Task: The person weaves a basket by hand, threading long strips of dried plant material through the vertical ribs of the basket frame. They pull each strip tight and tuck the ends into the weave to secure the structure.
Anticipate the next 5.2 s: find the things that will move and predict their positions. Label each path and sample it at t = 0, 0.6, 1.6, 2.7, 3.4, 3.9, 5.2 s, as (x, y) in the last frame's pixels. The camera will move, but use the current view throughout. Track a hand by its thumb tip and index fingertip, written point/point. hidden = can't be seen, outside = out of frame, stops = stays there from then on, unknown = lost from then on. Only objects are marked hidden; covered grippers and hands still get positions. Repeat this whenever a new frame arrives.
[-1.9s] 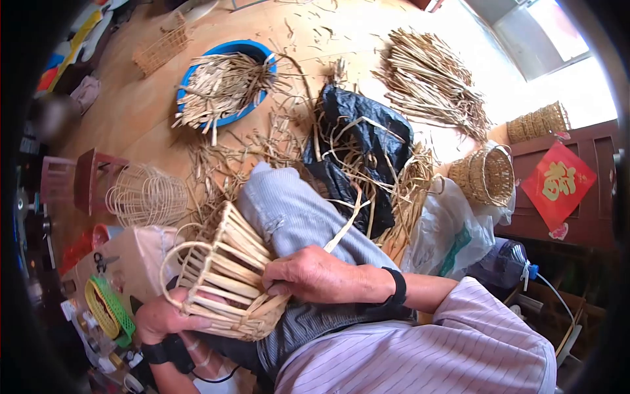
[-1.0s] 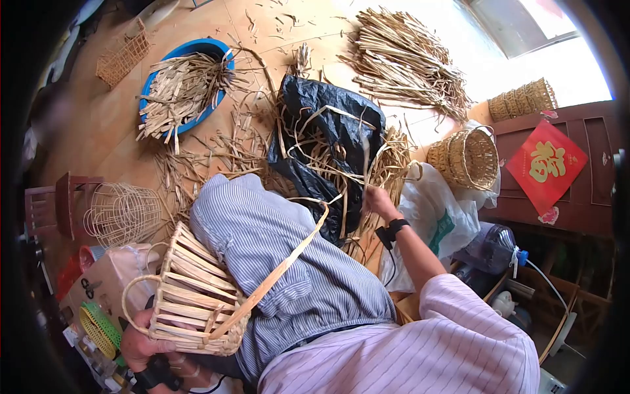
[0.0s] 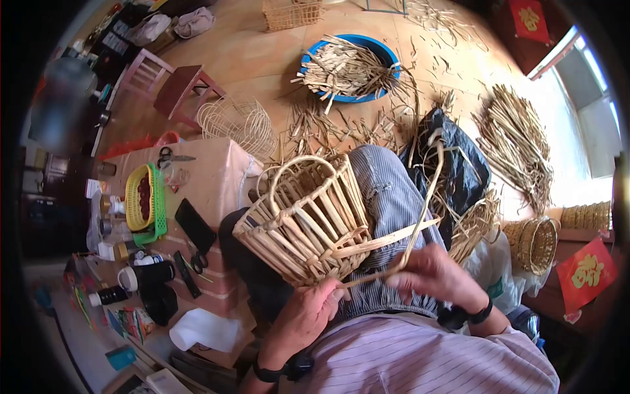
partly woven basket with handles: (303, 222) (303, 222) (299, 219) (299, 216) (298, 216) (299, 219) (316, 206)
long dried plant strip: (418, 227) (388, 257) (372, 230) (367, 236) (378, 233) (384, 228) (394, 210)
long dried plant strip: (389, 238) (389, 238) (425, 222) (418, 226) (427, 222) (419, 223) (427, 201)
left hand: (340, 291)/(340, 295) (339, 285)/(336, 271) (323, 252)/(315, 232) (322, 249)/(312, 230) (321, 255)/(326, 250) (325, 246)/(323, 226) (330, 235)/(324, 227)
right hand: (388, 281)/(387, 283) (353, 282)/(347, 266) (358, 232)/(367, 228) (339, 238)/(345, 234) (349, 239)/(358, 226) (353, 243)/(362, 230) (349, 262)/(354, 248)

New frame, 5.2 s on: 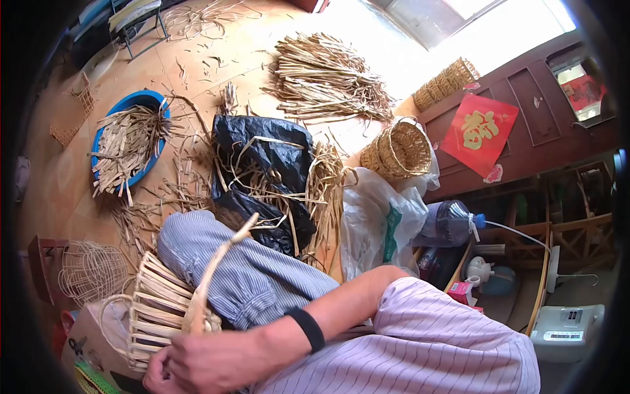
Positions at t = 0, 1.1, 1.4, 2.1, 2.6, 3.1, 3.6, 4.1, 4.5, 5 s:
partly woven basket with handles: (167, 313) (160, 312) (154, 334) (149, 316) (155, 307) (159, 305) (163, 297) (166, 309) (165, 306) (161, 292)
long dried plant strip: (200, 291) (130, 268) (145, 284) (85, 280) (120, 279) (93, 279) (101, 269) (93, 269) (88, 324) (70, 314)
left hand: (176, 353)/(170, 347) (176, 351)/(170, 349) (184, 352)/(163, 347) (175, 358)/(162, 353) (176, 360)/(169, 359) (170, 355)/(171, 364) (173, 350)/(168, 353) (168, 342)/(161, 339) (171, 339)/(168, 341) (159, 349)/(155, 349)
right hand: (195, 372)/(187, 362) (159, 328)/(159, 312) (139, 301)/(141, 302) (147, 354)/(141, 342) (158, 359)/(148, 344) (158, 359)/(148, 344) (159, 356)/(156, 344) (147, 308)/(147, 301) (174, 314)/(170, 300) (156, 340)/(148, 327)

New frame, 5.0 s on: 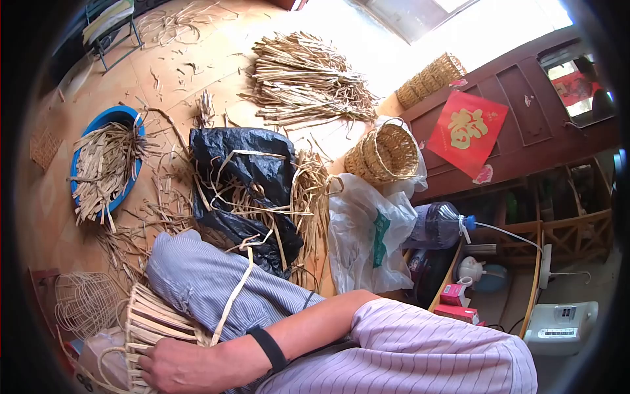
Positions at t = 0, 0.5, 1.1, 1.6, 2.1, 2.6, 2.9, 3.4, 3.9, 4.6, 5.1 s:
partly woven basket with handles: (162, 333) (160, 336) (166, 350) (155, 356) (162, 359) (148, 384) (149, 385) (148, 388) outside (149, 391) outside
long dried plant strip: (84, 372) (131, 353) (172, 350) (159, 365) (196, 323) (190, 328) (203, 351) (200, 367) outside (181, 365) (151, 376)
long dried plant strip: (231, 298) (231, 298) (224, 312) (231, 322) (231, 322) (220, 326) (222, 337) (224, 361) (214, 371) (198, 388) (198, 388)
left hand: (172, 388)/(168, 387) (173, 382)/(172, 385) (173, 389)/(168, 387) (172, 392)/(170, 393) outside outside outside outside outside outside outside
right hand: (168, 383)/(158, 371) (190, 357)/(194, 345) (196, 335)/(194, 324) (180, 378)/(173, 369) (217, 261)/(225, 258) (191, 382)/(182, 377) (194, 385)/(190, 378) outside/(203, 391) outside (180, 393)/(177, 387) outside

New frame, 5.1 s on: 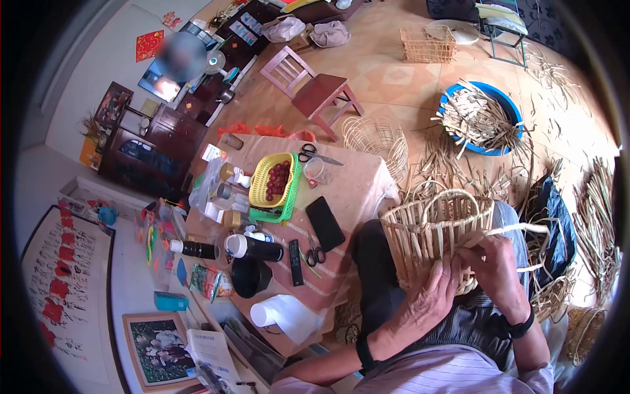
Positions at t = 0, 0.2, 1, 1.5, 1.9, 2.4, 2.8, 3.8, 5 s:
long dried plant strip: (492, 233) (486, 214) (485, 313) (371, 270) (425, 231) (432, 233) (453, 249) (508, 270) (492, 265)
left hand: (446, 289)/(454, 258) (445, 290)/(448, 260) (452, 273)/(452, 267) (449, 266)/(451, 255) (453, 268)/(456, 261) stops
right hand: (461, 252)/(463, 247) (457, 257)/(459, 251) (466, 258)/(460, 244) (460, 254)/(456, 236) (466, 267)/(469, 245) (473, 266)/(480, 262) (496, 249)/(502, 240) (544, 228)/(540, 232) (463, 271)/(473, 263)

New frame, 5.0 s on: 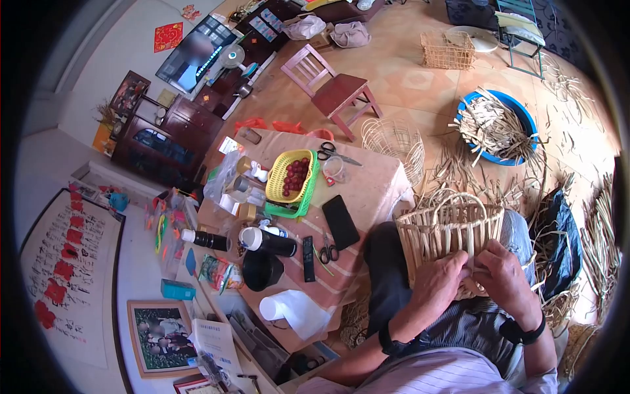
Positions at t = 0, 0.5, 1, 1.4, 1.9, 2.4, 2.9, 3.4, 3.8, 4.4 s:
partly woven basket with handles: (450, 241) (452, 240) (464, 239) (467, 238) (465, 240) (463, 240) (458, 240) (459, 245) (460, 239) (459, 239)
long dried plant strip: (502, 271) (513, 274) (539, 259) (532, 247) (526, 252) (518, 259) (543, 251) stops
long dried plant strip: (534, 287) (536, 286) (540, 283) (545, 277) (520, 286) (502, 241) (505, 227) (497, 207) (491, 205) (496, 218)
left hand: (466, 270)/(459, 266) (467, 264)/(460, 265) (466, 273)/(478, 256) (468, 264)/(474, 255) (465, 263)/(475, 255) (470, 270)/(471, 256) (467, 269)/(471, 250) (467, 269)/(476, 247) (464, 268)/(469, 253) (469, 262)/(471, 253)
right hand: (474, 275)/(483, 269) (477, 270)/(486, 270) (480, 273)/(486, 267) (489, 269)/(499, 261) (467, 294)/(474, 286) (501, 260)/(510, 249) (494, 239)/(490, 238) (477, 239)/(481, 234) (481, 250)/(487, 236) (478, 253)/(486, 246)

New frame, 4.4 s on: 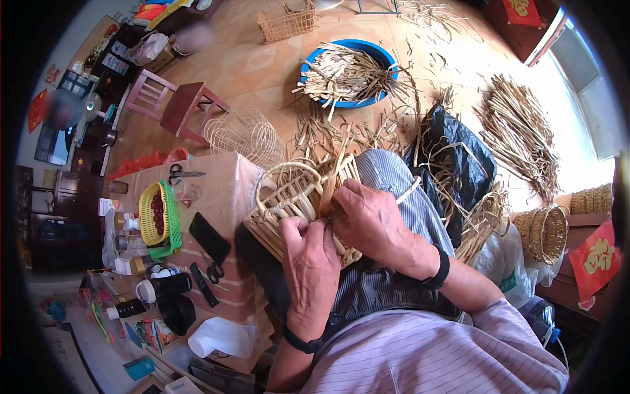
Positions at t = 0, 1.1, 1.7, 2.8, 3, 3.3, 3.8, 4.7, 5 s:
partly woven basket with handles: (303, 212) (311, 209) (310, 206) (314, 210) (315, 213) (315, 210) (315, 217) (312, 219) (309, 226)
long dried plant strip: (408, 191) (408, 191) (408, 191) (391, 232) (399, 225) (375, 244) stops
long dried plant strip: (335, 172) (333, 165) (323, 165) (321, 156) (321, 156) (321, 156) (303, 218) (343, 215) (376, 220)
left hand: (327, 231)/(324, 221) (332, 225)/(322, 221) (333, 227)/(326, 222) (321, 243)/(327, 226) (319, 246)/(329, 227) (311, 250)/(325, 229) (302, 246)/(310, 236) (315, 246)/(316, 228) (312, 245)/(318, 231)
right hand: (336, 216)/(342, 205) (340, 213)/(338, 202) (338, 214)/(335, 206) (358, 226)/(357, 230) (358, 218)/(357, 223) (342, 227)/(343, 209) (362, 217)/(367, 209) (360, 221)/(361, 213) (413, 195)/(411, 200)

